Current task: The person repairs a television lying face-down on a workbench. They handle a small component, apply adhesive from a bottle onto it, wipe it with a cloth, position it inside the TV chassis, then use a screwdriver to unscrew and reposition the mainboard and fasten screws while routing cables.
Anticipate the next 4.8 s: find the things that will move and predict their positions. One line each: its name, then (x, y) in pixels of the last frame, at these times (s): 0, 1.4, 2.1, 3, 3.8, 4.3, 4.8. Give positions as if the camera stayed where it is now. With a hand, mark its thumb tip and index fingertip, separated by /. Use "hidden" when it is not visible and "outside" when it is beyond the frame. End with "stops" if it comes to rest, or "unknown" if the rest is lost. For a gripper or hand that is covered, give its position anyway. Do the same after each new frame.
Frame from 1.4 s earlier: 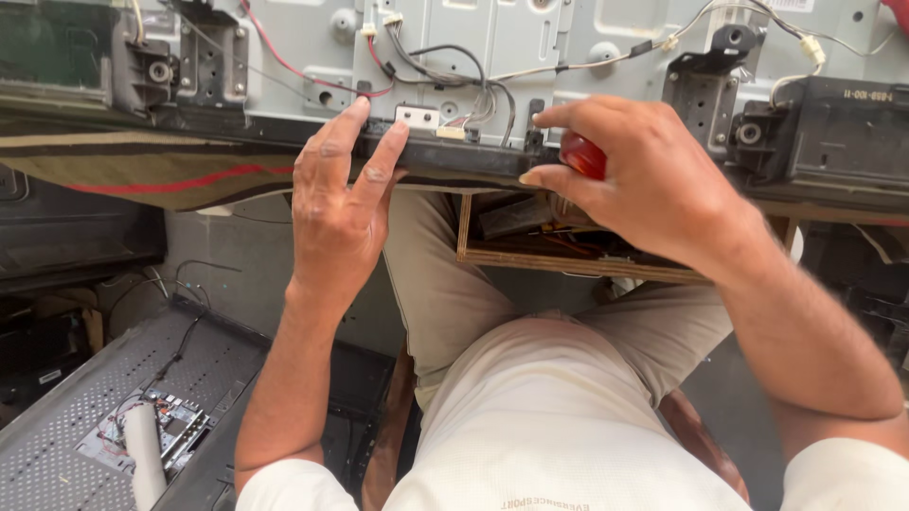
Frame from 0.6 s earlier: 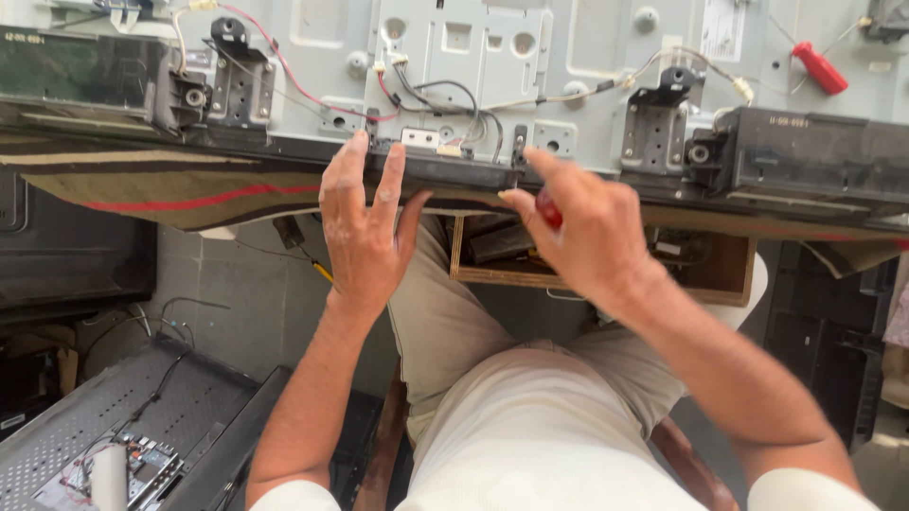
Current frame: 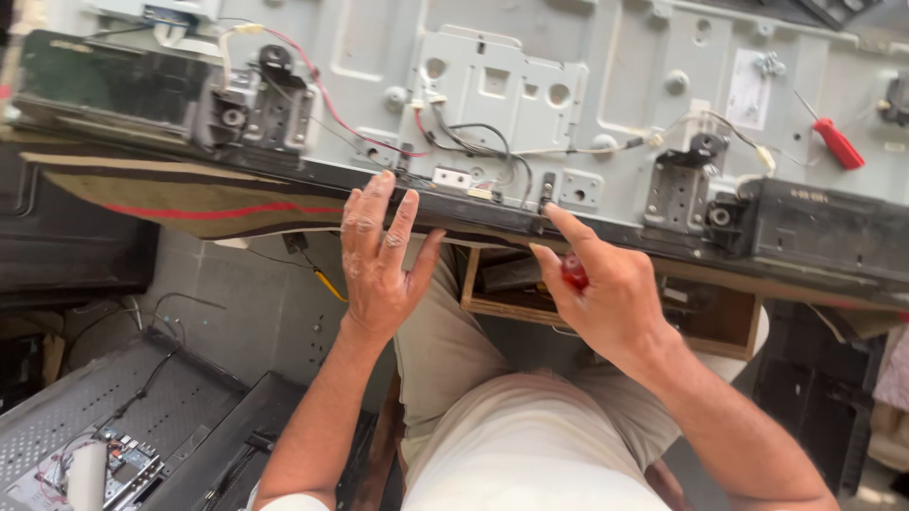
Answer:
large orange-handled screwdriver: (574, 271) (523, 264) (460, 221) (578, 233) (619, 237) (512, 247) (643, 183)
left hand: (439, 230)/(412, 193) (374, 198)/(380, 164) (397, 192)/(396, 177) (388, 204)/(390, 187) (380, 187)/(372, 164) (422, 210)/(408, 186) (353, 146)/(349, 133)
right hand: (541, 255)/(550, 208) (499, 257)/(497, 203) (440, 232)/(460, 178) (448, 251)/(440, 204) (470, 251)/(476, 202) (494, 241)/(496, 195) (597, 188)/(635, 137)

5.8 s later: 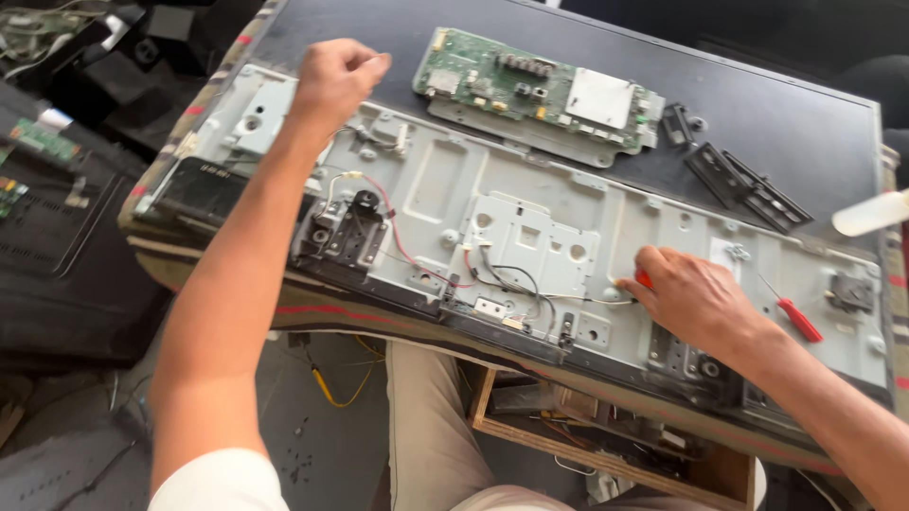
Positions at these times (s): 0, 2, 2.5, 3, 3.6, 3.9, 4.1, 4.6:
large orange-handled screwdriver: (645, 280) hidden (685, 303) stops

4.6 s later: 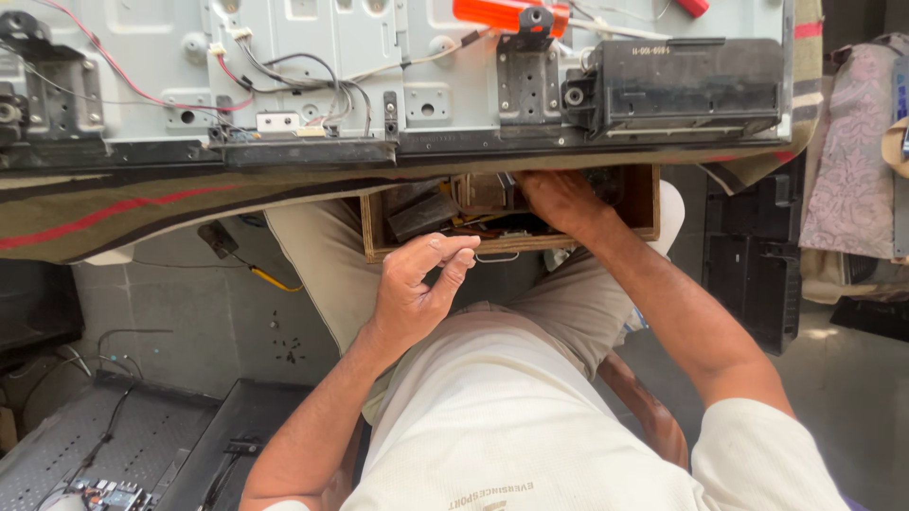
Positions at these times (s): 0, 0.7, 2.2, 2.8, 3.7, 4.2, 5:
flat black ribbon cable with connectors: hidden (527, 194) (560, 228) (585, 222) (636, 212) (626, 167) (637, 155)
left hand: (468, 254)/(472, 241) (525, 205)/(528, 178) (528, 179)/(517, 180) (548, 204)/(546, 215) (596, 184)/(625, 162) (609, 155)/(635, 132) (614, 144)/(633, 116)
right hand: (526, 179)/(500, 154) (523, 200)/(539, 143) (553, 195)/(546, 200) (572, 210)/(566, 225) (618, 187)/(617, 194) (645, 120)/(632, 137) (647, 113)/(645, 158)

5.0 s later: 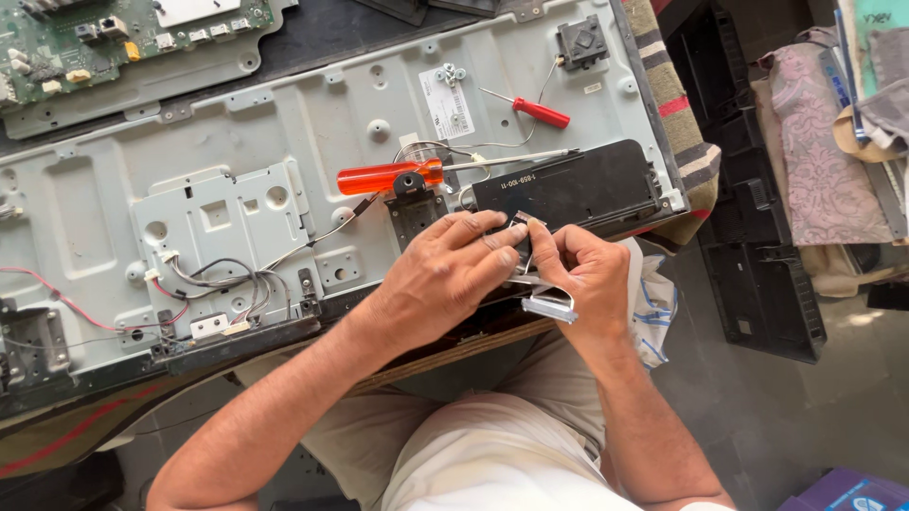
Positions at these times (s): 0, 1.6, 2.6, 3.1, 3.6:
flat black ribbon cable with connectors: (531, 275) (545, 265) (553, 258) stops
left hand: (504, 276)/(509, 253) (510, 266)/(509, 256) (525, 251)/(523, 243) stops
right hand: (535, 230)/(547, 267) (597, 11)/outside (631, 149)/(599, 126) (622, 146)/(595, 123) (639, 151)/(610, 127)

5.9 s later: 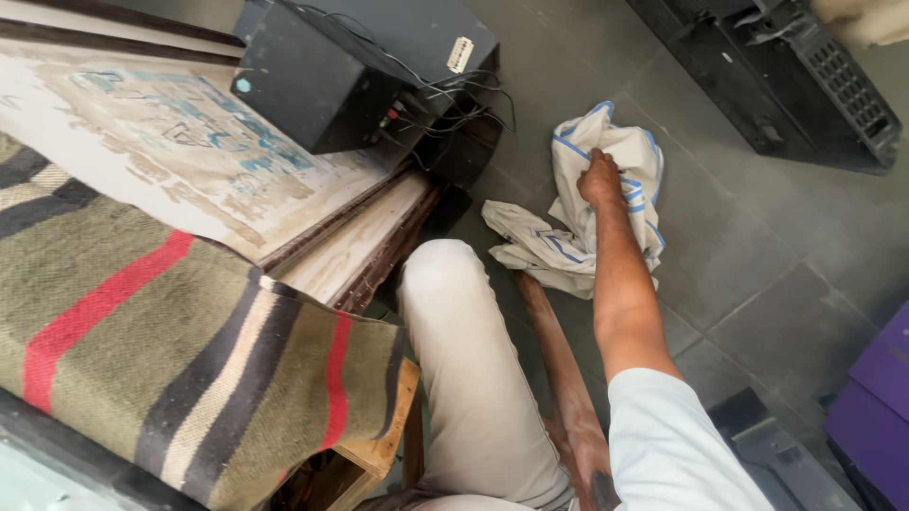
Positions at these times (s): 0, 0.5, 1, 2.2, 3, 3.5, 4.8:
white cloth with blue stripes: (589, 206) (579, 213) (581, 224) outside outside outside outside
right hand: (572, 157)/(585, 127) (554, 162)/(566, 138) (567, 189)/(580, 186) outside outside outside outside

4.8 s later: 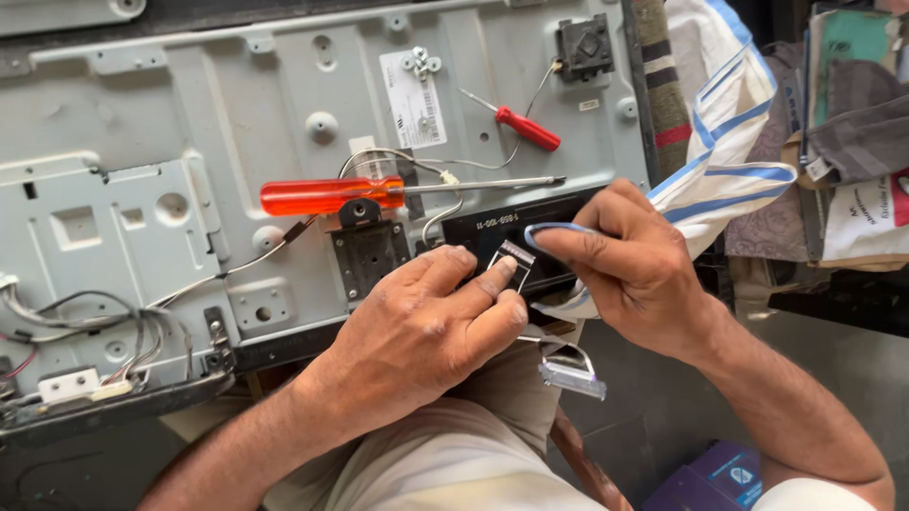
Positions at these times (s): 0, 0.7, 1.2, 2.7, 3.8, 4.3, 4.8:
right hand: (564, 252)/(540, 236) (550, 269)/(517, 252) (547, 258)/(515, 242) (563, 261)/(537, 244) (567, 244)/(557, 227) (546, 276)/(521, 255) (551, 271)/(508, 249)

